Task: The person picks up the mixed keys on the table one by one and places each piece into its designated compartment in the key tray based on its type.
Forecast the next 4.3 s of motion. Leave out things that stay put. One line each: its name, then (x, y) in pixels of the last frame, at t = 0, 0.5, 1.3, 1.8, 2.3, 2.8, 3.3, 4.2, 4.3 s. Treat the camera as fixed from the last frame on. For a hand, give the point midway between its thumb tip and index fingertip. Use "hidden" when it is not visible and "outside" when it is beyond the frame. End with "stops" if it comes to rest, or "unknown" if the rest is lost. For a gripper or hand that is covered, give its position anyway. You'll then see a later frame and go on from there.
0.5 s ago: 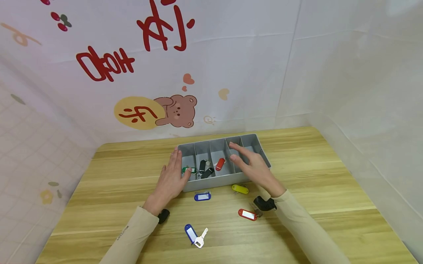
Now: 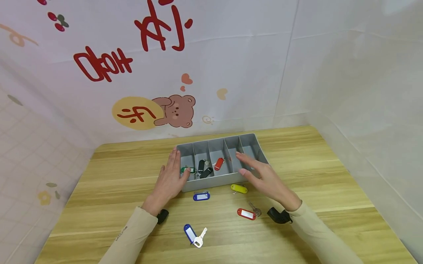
key with red tag: (248, 213) (248, 213) (248, 213) (248, 213) (247, 214) (248, 214) (248, 216) (250, 208) (252, 205)
right hand: (239, 164) (248, 183) (252, 204) (253, 212) (255, 218) (255, 219) (256, 219) (256, 205) (255, 203)

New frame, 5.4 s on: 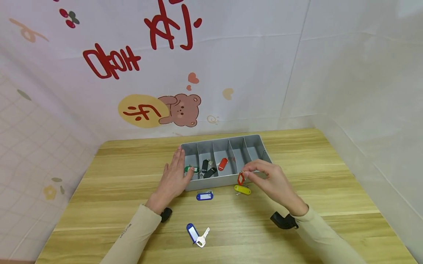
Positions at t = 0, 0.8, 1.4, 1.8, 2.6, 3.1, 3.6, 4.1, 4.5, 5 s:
key with red tag: (241, 178) (232, 161) (226, 161) (225, 163) (227, 167) (226, 173) stops
right hand: (244, 176) (233, 155) (228, 156) (228, 159) (228, 156) (233, 150) (244, 158) (252, 174) (254, 181) (253, 185)

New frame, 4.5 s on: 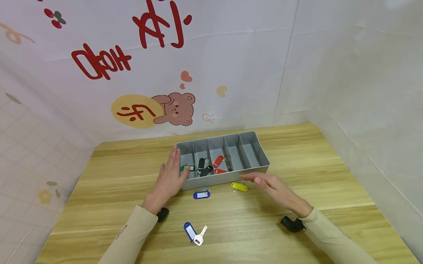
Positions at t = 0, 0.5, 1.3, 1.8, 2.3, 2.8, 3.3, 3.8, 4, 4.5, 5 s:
key with yellow tag: (239, 187) (239, 187) (243, 193) (243, 193) (244, 194) (245, 193) (250, 190) (255, 185) (254, 181) (253, 172) (250, 160)
right hand: (249, 178) (249, 183) (253, 187) (249, 195) (249, 199) (251, 198) (256, 191) (258, 183) (259, 179) (257, 168) (255, 156)

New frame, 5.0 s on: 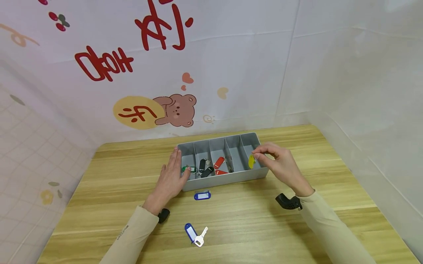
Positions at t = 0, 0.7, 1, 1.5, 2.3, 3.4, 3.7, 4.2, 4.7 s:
key with yellow tag: (251, 161) (245, 153) (240, 153) (238, 154) (238, 155) (238, 166) stops
right hand: (255, 157) (248, 147) (243, 148) (240, 150) (239, 151) (260, 152) (265, 156) (263, 161) (264, 161)

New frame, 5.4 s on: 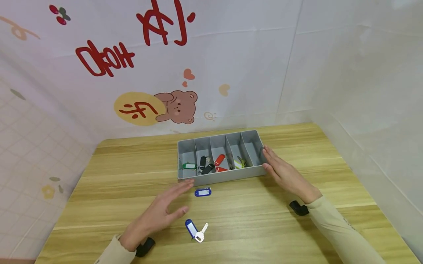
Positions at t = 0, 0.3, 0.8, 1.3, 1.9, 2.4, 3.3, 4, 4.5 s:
silver key with blue tag: (196, 231) (196, 231) (196, 232) (196, 234) (197, 235) (197, 234) (202, 220) (230, 198) (241, 181)
left hand: (191, 198) (198, 216) (200, 236) (199, 243) (198, 243) (196, 240) (205, 220) (233, 195) (247, 175)

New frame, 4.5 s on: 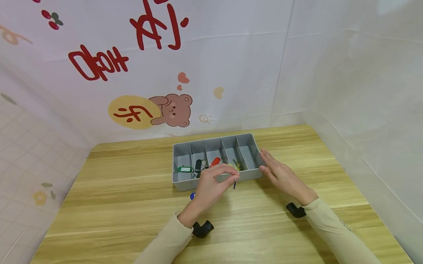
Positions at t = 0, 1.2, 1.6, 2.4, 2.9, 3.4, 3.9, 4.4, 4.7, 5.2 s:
silver key with blue tag: (235, 184) (253, 160) (251, 161) (251, 167) stops
left hand: (240, 178) (260, 151) (256, 152) (258, 149) (253, 158) (234, 170) (219, 187) (213, 201) (211, 202) (209, 201)

